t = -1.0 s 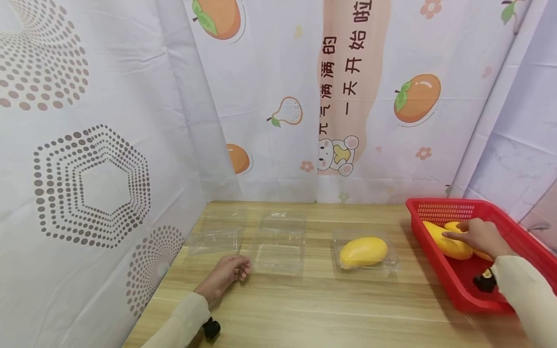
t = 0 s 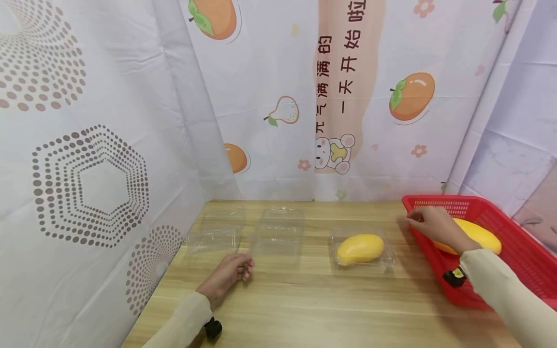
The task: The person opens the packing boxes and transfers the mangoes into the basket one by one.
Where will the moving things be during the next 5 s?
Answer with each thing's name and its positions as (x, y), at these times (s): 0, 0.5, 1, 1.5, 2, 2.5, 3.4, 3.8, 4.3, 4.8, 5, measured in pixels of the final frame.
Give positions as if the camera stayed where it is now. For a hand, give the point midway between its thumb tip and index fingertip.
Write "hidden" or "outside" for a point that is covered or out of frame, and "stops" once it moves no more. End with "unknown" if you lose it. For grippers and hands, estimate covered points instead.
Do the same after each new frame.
yellow mango: (360, 248) (360, 248) (360, 248) (360, 248) (360, 248) (360, 248) (360, 248) (360, 248) (360, 248) (360, 248) (347, 240)
clear plastic clamshell box: (361, 251) (361, 251) (361, 251) (361, 251) (361, 251) (356, 241) (354, 239) (351, 239) (351, 238) (348, 241) (346, 242)
left hand: (251, 264) (271, 268) (295, 271) (313, 272) (326, 268) (332, 267) (336, 265) stops
right hand: (407, 223) (388, 230) (367, 240) (355, 248) (343, 260) (338, 262) (339, 265) (340, 262) (340, 261) (337, 262) (342, 263)

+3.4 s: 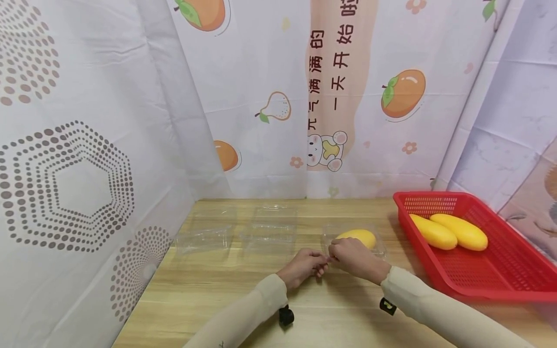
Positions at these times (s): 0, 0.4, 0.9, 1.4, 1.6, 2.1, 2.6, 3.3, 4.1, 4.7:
yellow mango: (356, 240) (356, 240) (356, 240) (356, 240) (345, 243) (348, 244) stops
right hand: (332, 264) (334, 261) (333, 260) (331, 261) (336, 261) (350, 263) (364, 263) (371, 259) (374, 243) (377, 227)

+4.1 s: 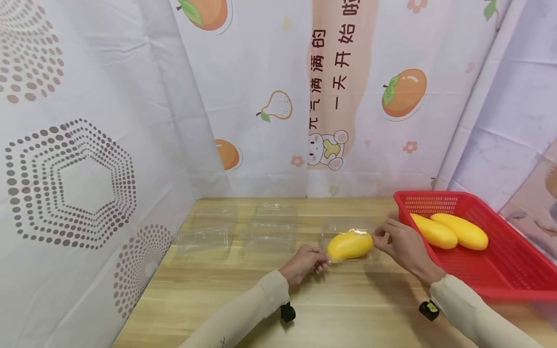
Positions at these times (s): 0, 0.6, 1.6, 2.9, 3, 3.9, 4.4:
right hand: (375, 241) (378, 226) (378, 203) (368, 216) (367, 218) (368, 228) (369, 228)

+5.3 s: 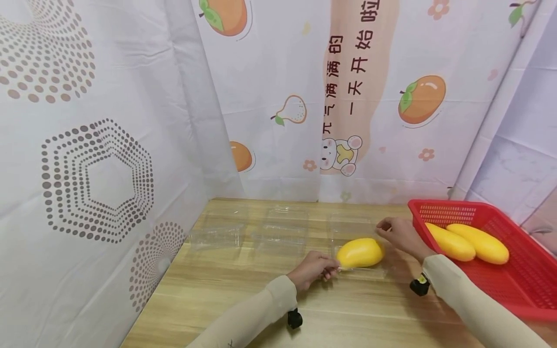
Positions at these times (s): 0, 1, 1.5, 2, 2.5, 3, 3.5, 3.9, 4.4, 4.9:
yellow mango: (360, 253) (359, 254) (360, 254) (360, 253) (360, 254) (360, 252) (362, 246) (366, 243) (370, 239) (373, 236)
right hand: (376, 232) (371, 253) (368, 256) (367, 257) (367, 257) (370, 257) (373, 251) (377, 247) (381, 244) (384, 242)

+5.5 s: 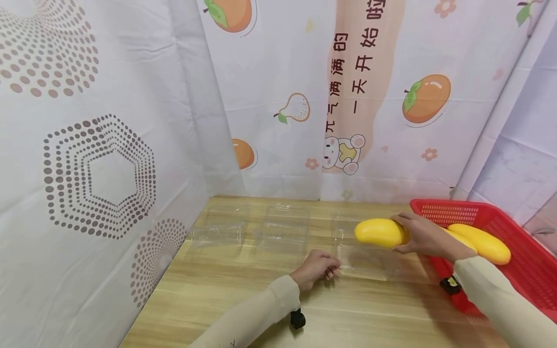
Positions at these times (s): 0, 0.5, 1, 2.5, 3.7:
yellow mango: (381, 232) (389, 229) (398, 228) (429, 226) (464, 238)
right hand: (392, 239) (400, 235) (408, 234) (440, 233) (479, 248)

